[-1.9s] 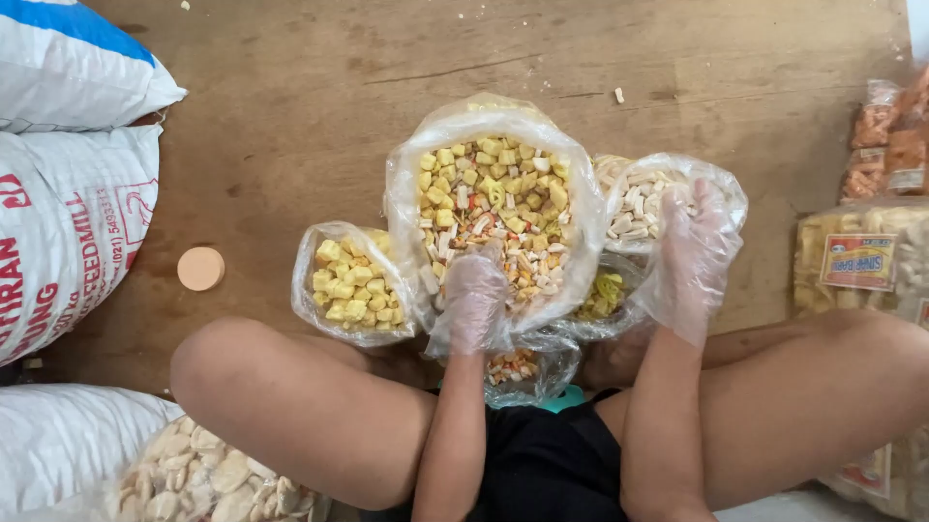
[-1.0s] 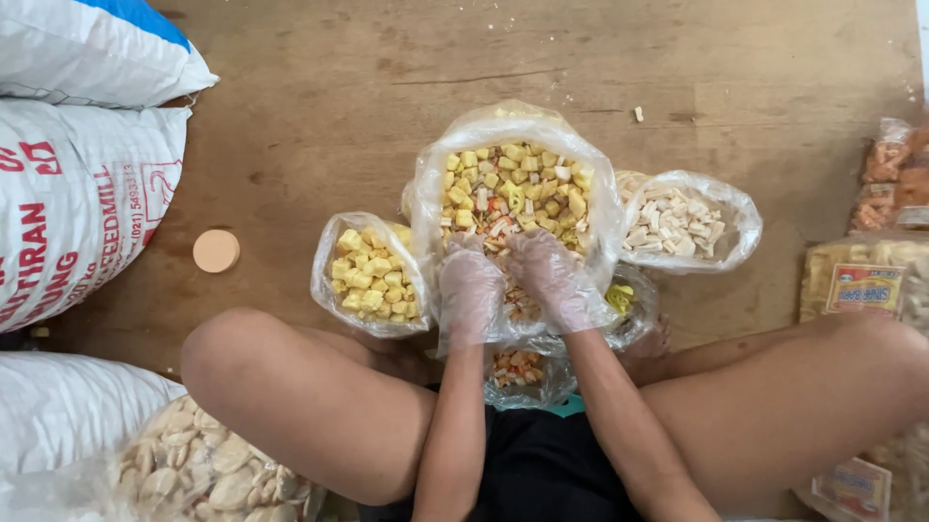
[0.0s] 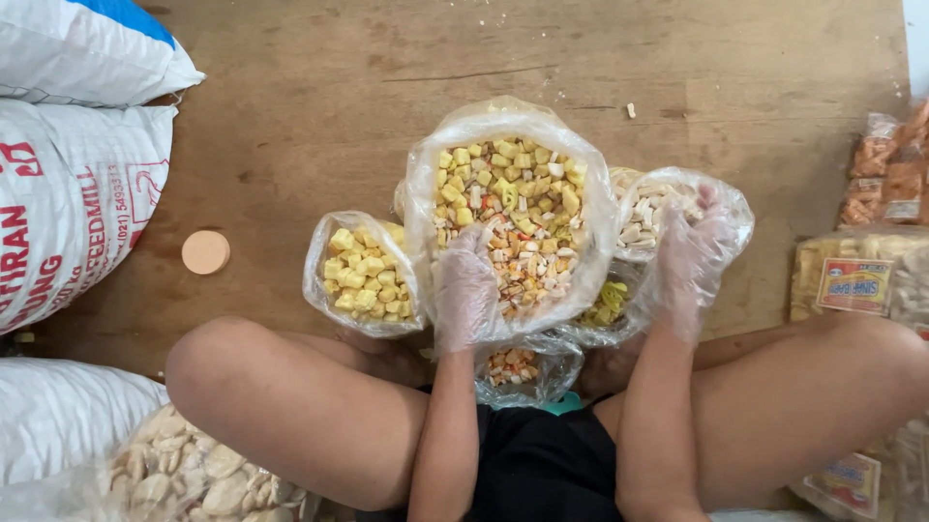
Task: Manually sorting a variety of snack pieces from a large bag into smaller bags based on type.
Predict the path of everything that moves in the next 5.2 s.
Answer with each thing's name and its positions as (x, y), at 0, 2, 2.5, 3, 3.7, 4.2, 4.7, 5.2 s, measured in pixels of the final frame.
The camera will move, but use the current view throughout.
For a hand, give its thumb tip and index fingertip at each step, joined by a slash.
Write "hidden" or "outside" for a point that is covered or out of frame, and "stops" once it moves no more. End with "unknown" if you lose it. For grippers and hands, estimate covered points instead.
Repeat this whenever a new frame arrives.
flat yellow cracker piece: hidden hidden hidden (519, 234) (517, 236) (706, 192) (656, 212) (656, 212)
left hand: (463, 250)/(467, 238) (463, 261)/(467, 236) (515, 240)/(512, 231) (517, 248)/(514, 229) (522, 246)/(523, 226) (496, 255)/(502, 238) (478, 258)/(473, 240) (522, 282)/(520, 271)
right hand: (669, 204)/(698, 189) (510, 262)/(510, 265) (523, 245)/(526, 241) (523, 242)/(530, 221) (514, 245)/(507, 224) (687, 199)/(695, 188) (543, 242)/(542, 229) (559, 260)/(567, 255)

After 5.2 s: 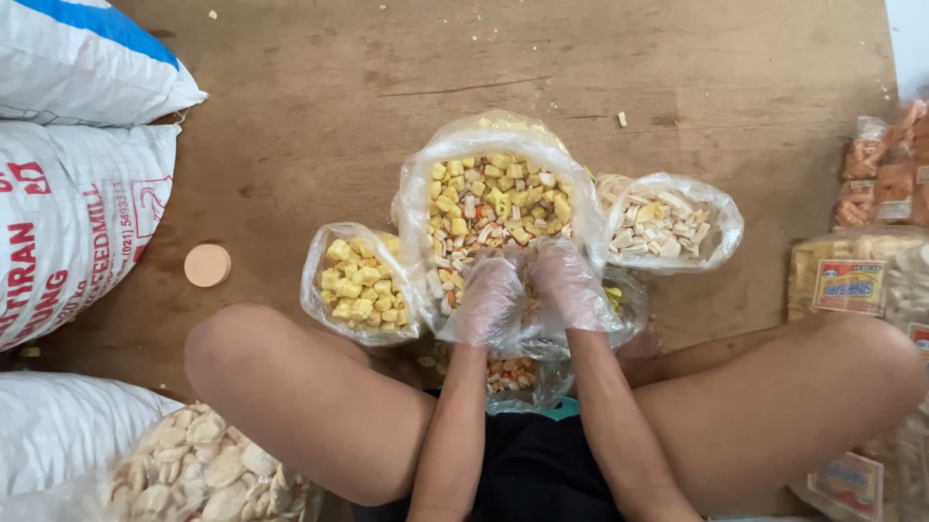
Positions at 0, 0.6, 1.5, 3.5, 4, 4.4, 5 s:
left hand: (517, 284)/(515, 274) (523, 277)/(527, 278) (529, 279)/(536, 277) (465, 255)/(478, 240) (481, 250)/(486, 226) (473, 262)/(478, 240) (491, 269)/(483, 243)
right hand: (555, 262)/(563, 257) (522, 282)/(529, 274) (558, 263)/(561, 252) (558, 278)/(562, 267) (482, 316)/(486, 304) (483, 288)/(489, 285) (479, 267)/(489, 259)

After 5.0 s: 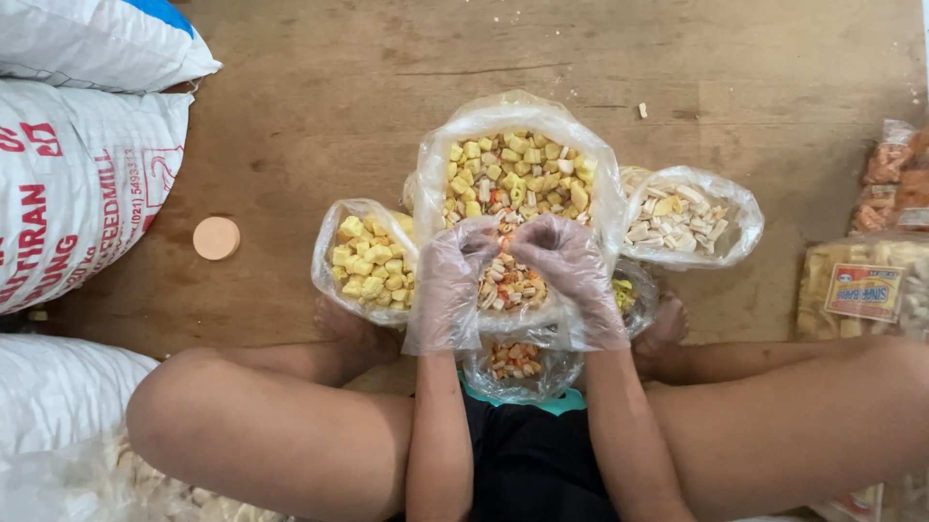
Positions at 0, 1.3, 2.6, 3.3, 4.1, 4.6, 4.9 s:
left hand: (509, 253)/(502, 227) (481, 276)/(489, 281) (499, 268)/(506, 264) (482, 240)/(481, 239) (499, 232)/(492, 219) (531, 243)/(517, 226) (554, 263)/(529, 226)
right hand: (499, 250)/(508, 242) (506, 287)/(516, 286) (517, 283)/(513, 283) (501, 243)/(503, 236) (504, 227)/(505, 228) (532, 224)/(525, 224) (543, 244)/(544, 232)

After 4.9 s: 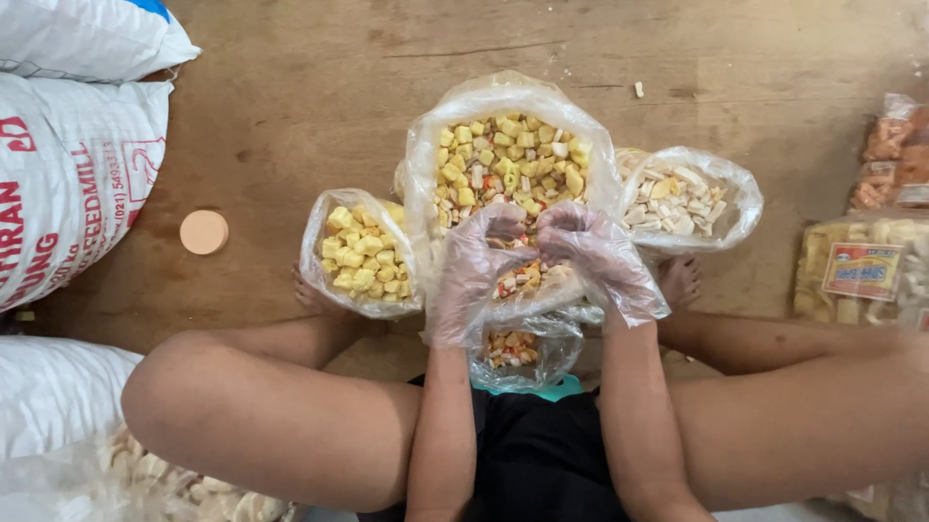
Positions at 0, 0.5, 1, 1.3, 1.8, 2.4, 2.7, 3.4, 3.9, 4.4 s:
small clear bag of yellow-green snacks: (621, 282) (621, 282) (621, 282) (621, 282) (621, 282) (621, 282) (621, 282) (622, 284) (631, 286) (638, 294)
left hand: (550, 254)/(524, 216) (525, 275)/(521, 268) (527, 268)/(521, 271) (493, 248)/(498, 256) (472, 232)/(479, 231) (466, 235)/(470, 239) (483, 223)/(481, 233) (651, 315)/(623, 315) (602, 302)/(594, 292) (615, 273)/(589, 250)
right hand: (539, 234)/(540, 222) (634, 257)/(641, 261) (540, 257)/(546, 249) (513, 250)/(502, 240) (515, 240)/(507, 229) (689, 191)/(678, 224) (655, 225)/(665, 258) (634, 268)/(694, 258) (644, 286)/(714, 251) (662, 358)/(682, 277)

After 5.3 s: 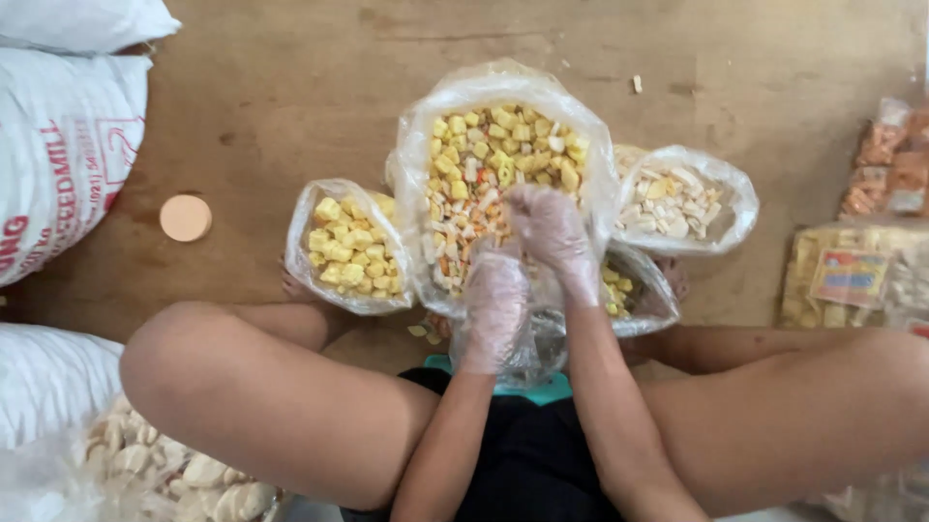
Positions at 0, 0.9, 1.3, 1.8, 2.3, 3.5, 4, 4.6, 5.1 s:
pale cracker stick: hidden hidden hidden (530, 221) (589, 231) hidden hidden hidden hidden
left hand: (502, 254)/(503, 266) (461, 238)/(451, 212) (466, 228)/(461, 227) (473, 227)/(472, 227) (488, 211)/(492, 215) (621, 278)/(617, 269) (503, 222)/(490, 182) (513, 220)/(499, 211) (492, 234)/(480, 224)
right hand: (509, 210)/(501, 197) (502, 253)/(507, 266) (509, 227)/(510, 210) (522, 229)/(518, 203) (594, 229)/(581, 235) (644, 236)/(646, 233) (527, 230)/(524, 238) (518, 239)/(525, 237) (530, 239)/(533, 220)

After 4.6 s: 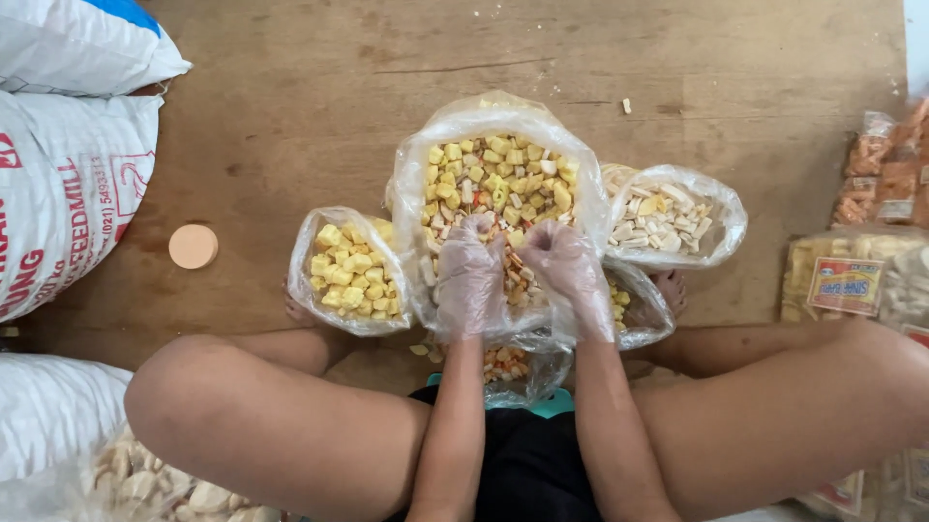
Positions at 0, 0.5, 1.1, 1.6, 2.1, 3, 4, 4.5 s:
yellow snack cube: hidden hidden hidden (625, 296) (645, 317) hidden hidden hidden
left hand: (507, 240)/(493, 232) (486, 254)/(474, 246) (529, 243)/(522, 273) (621, 289)/(624, 268) (591, 312)/(641, 295) (421, 291)/(430, 298) (402, 273)/(411, 285) (407, 257)/(409, 275)
right hand: (512, 258)/(519, 256) (524, 257)/(526, 239) (665, 212)/(651, 243) (627, 314)/(622, 282) (632, 321)/(627, 315) (453, 263)/(444, 251) (426, 300)/(435, 282) (436, 313)/(449, 291)

